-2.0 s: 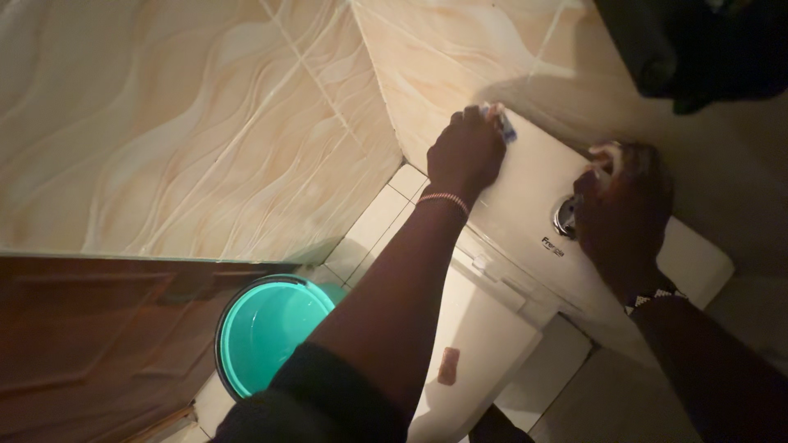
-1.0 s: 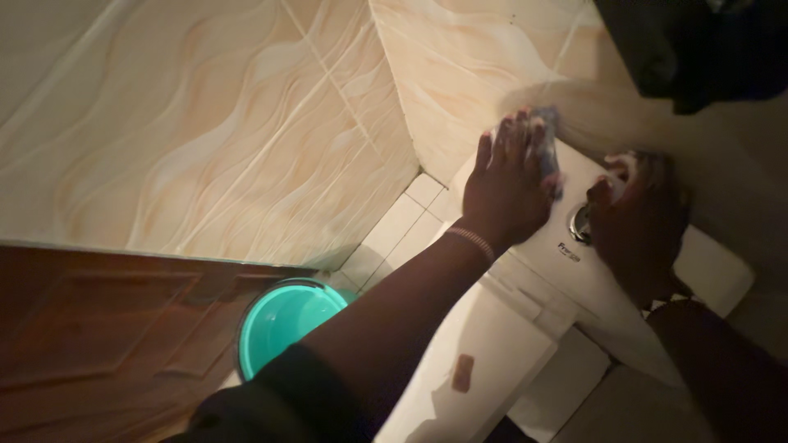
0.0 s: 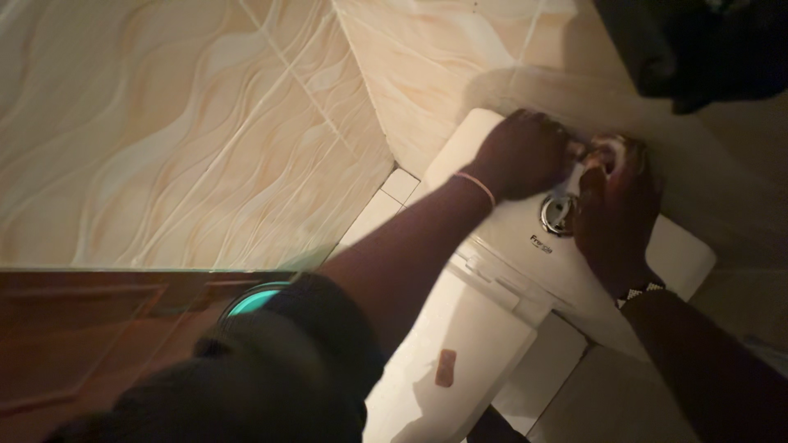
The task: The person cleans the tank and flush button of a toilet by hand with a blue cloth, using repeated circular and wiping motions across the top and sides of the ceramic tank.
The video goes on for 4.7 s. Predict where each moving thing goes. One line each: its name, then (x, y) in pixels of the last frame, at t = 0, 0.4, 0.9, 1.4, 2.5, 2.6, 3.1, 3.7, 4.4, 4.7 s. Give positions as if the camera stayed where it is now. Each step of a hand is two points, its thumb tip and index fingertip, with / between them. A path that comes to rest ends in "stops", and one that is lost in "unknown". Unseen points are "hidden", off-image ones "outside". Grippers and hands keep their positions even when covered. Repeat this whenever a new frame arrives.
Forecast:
blue cleaning cloth: (568, 180) (492, 181) (424, 183) (468, 165) (456, 185) (448, 154) (475, 118) (522, 126) (512, 179) (604, 278)
left hand: (571, 155)/(562, 150) (529, 124)/(516, 131) (432, 159)/(433, 151) (474, 164)/(436, 151) (474, 191)/(444, 176) (463, 162)/(451, 148) (487, 130)/(473, 139) (532, 141)/(506, 105) (502, 180)/(503, 136) (543, 202)/(550, 154)
right hand: (595, 165)/(603, 144) (595, 169)/(601, 147) (597, 163)/(600, 148) (595, 165)/(600, 154) (591, 159)/(599, 147) (595, 158)/(603, 146) (597, 169)/(604, 150) (600, 171)/(608, 155) (509, 215)/(524, 163) (559, 314)/(608, 264)

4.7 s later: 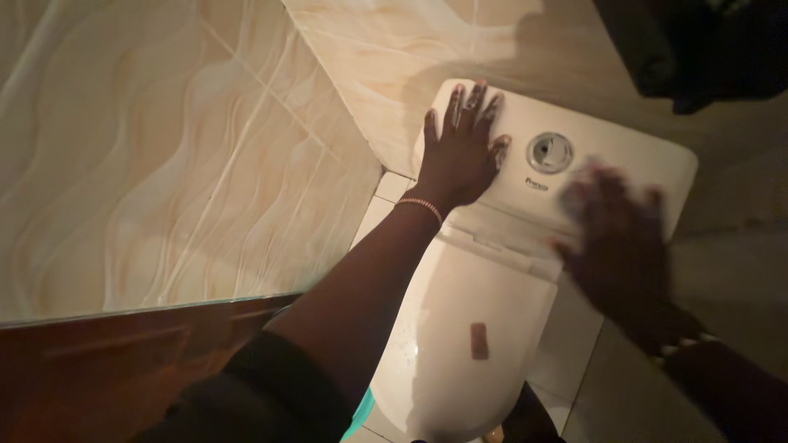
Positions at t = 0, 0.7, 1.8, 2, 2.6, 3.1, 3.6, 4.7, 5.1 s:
blue cleaning cloth: (579, 197) (587, 188) (575, 164) (583, 161) (573, 149) (521, 132) (494, 169) (506, 167) (549, 150)
left hand: (505, 142)/(500, 94) (529, 189)/(551, 153) (542, 139)/(533, 145) (541, 149)/(526, 143) (542, 142)/(539, 131) (522, 133)/(504, 131) (481, 133)/(475, 111) (500, 119)/(509, 94) (484, 115)/(486, 88)
right hand: (545, 244)/(579, 183) (542, 222)/(597, 173) (591, 182)/(602, 161) (588, 176)/(602, 157) (587, 152)/(585, 148) (521, 157)/(527, 138) (498, 163)/(510, 162) (502, 197)/(510, 171) (537, 181)/(560, 165)

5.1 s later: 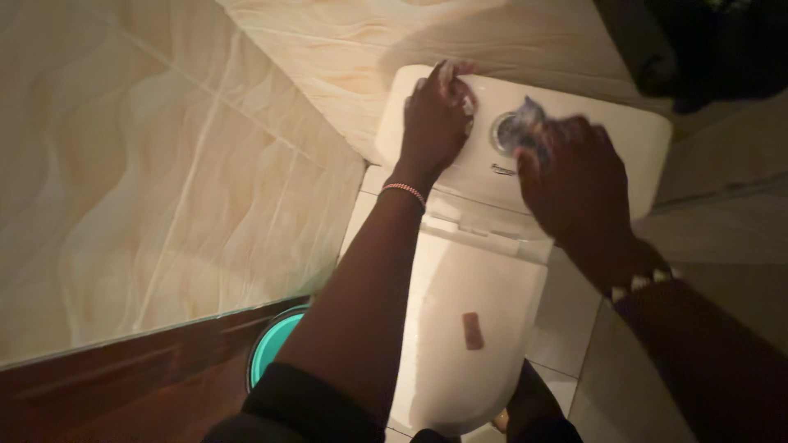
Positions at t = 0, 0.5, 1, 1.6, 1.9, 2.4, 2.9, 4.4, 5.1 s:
blue cleaning cloth: (529, 126) (534, 173) (513, 188) (495, 185) (394, 157) (364, 159) (375, 164) (659, 146) (656, 133)
left hand: (460, 96)/(459, 67) (455, 89)/(465, 56) (431, 126)/(402, 92) (354, 134)/(369, 115) (359, 129)/(382, 113) (348, 135)/(358, 112) (330, 134)/(346, 134) (582, 119)/(565, 68) (558, 111)/(563, 65)
right hand: (520, 159)/(542, 140) (533, 191)/(541, 185) (515, 208)/(530, 190) (497, 207)/(513, 178) (404, 174)/(401, 138) (397, 176)/(370, 155) (385, 170)/(379, 150) (658, 146)/(678, 122) (642, 144)/(676, 114)

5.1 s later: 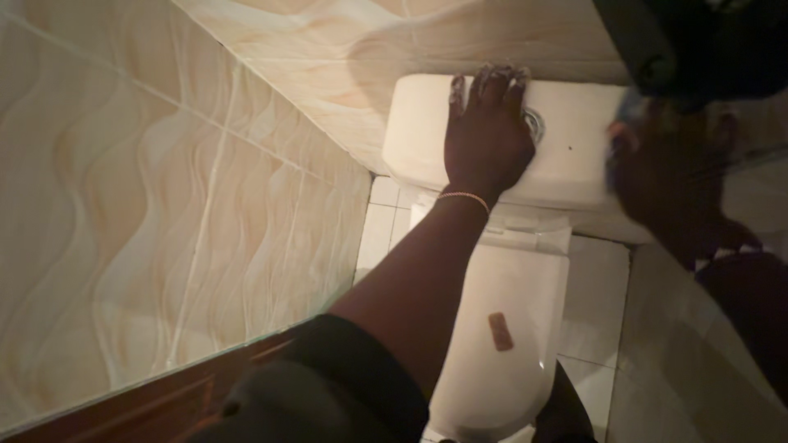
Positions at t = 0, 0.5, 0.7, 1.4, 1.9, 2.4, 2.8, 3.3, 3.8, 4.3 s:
blue cleaning cloth: (623, 126) (586, 119) (562, 158) (538, 163) (573, 195) (670, 154) (651, 117) (583, 135) (470, 125) (409, 156)
left hand: (522, 116)/(520, 71) (519, 119)/(517, 78) (502, 112)/(508, 70) (442, 124)/(405, 92) (420, 142)/(390, 121) (476, 121)/(449, 84) (554, 109)/(536, 69) (505, 106)/(486, 75) (422, 131)/(389, 110) (378, 129)/(387, 127)
right hand: (610, 139)/(640, 104) (570, 140)/(602, 102) (551, 193)/(572, 145) (502, 202)/(537, 138) (544, 223)/(566, 160) (653, 173)/(665, 136) (623, 147)/(657, 103) (592, 119)/(598, 109) (469, 100)/(489, 102) (393, 144)/(392, 112)

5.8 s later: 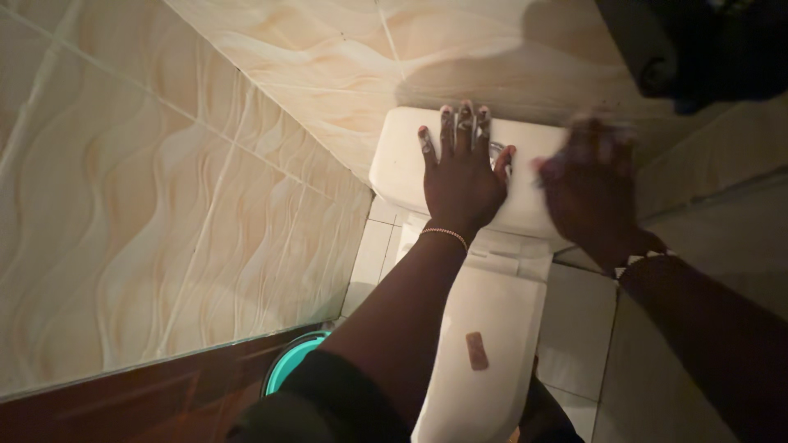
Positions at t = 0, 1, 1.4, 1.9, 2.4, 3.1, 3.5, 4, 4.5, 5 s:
blue cleaning cloth: (549, 171) (498, 129) (425, 124) (486, 103) (360, 144) (558, 175) (601, 182) (586, 180) (591, 176) (597, 168)
left hand: (505, 148)/(477, 106) (389, 143)/(380, 103) (394, 143)/(383, 106) (372, 153)/(359, 121) (334, 162)/(336, 153) (506, 146)/(482, 107) (506, 138)/(489, 105) (505, 138)/(492, 110) (513, 136)/(497, 110) (518, 136)/(503, 109)
right hand: (539, 173)/(564, 149) (473, 213)/(486, 152) (418, 202)/(417, 149) (449, 172)/(469, 114) (370, 219)/(356, 163) (544, 232)/(547, 207) (607, 183)/(607, 166) (583, 181)/(606, 159) (604, 178)/(617, 168) (603, 171)/(613, 164)

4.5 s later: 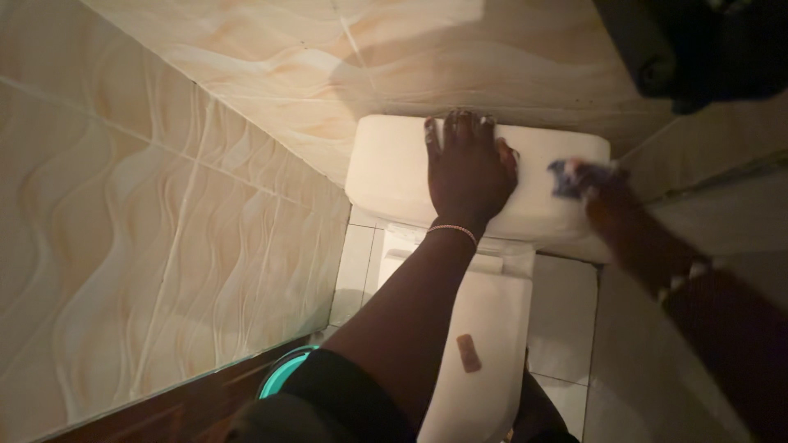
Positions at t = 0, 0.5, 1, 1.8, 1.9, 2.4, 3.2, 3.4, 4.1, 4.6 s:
blue cleaning cloth: (574, 177) (578, 169) (569, 192) (573, 187) (567, 206) (570, 206) (566, 151) (549, 198) (531, 129) (502, 129)
left hand: (501, 142)/(483, 116) (505, 141)/(489, 116) (505, 141)/(488, 116) (509, 142)/(493, 118) (508, 140)/(492, 116) (507, 137)/(490, 110) (507, 138)/(493, 110) (493, 139)/(485, 111) (485, 139)/(475, 106) (477, 143)/(462, 89)
right hand: (586, 178)/(597, 169) (584, 172)/(593, 165) (572, 201)/(581, 161) (554, 176)/(610, 160) (549, 192)/(604, 176) (569, 198)/(592, 181) (562, 167)/(574, 137) (525, 200)/(583, 151) (506, 158)/(538, 113) (530, 146)/(546, 114)

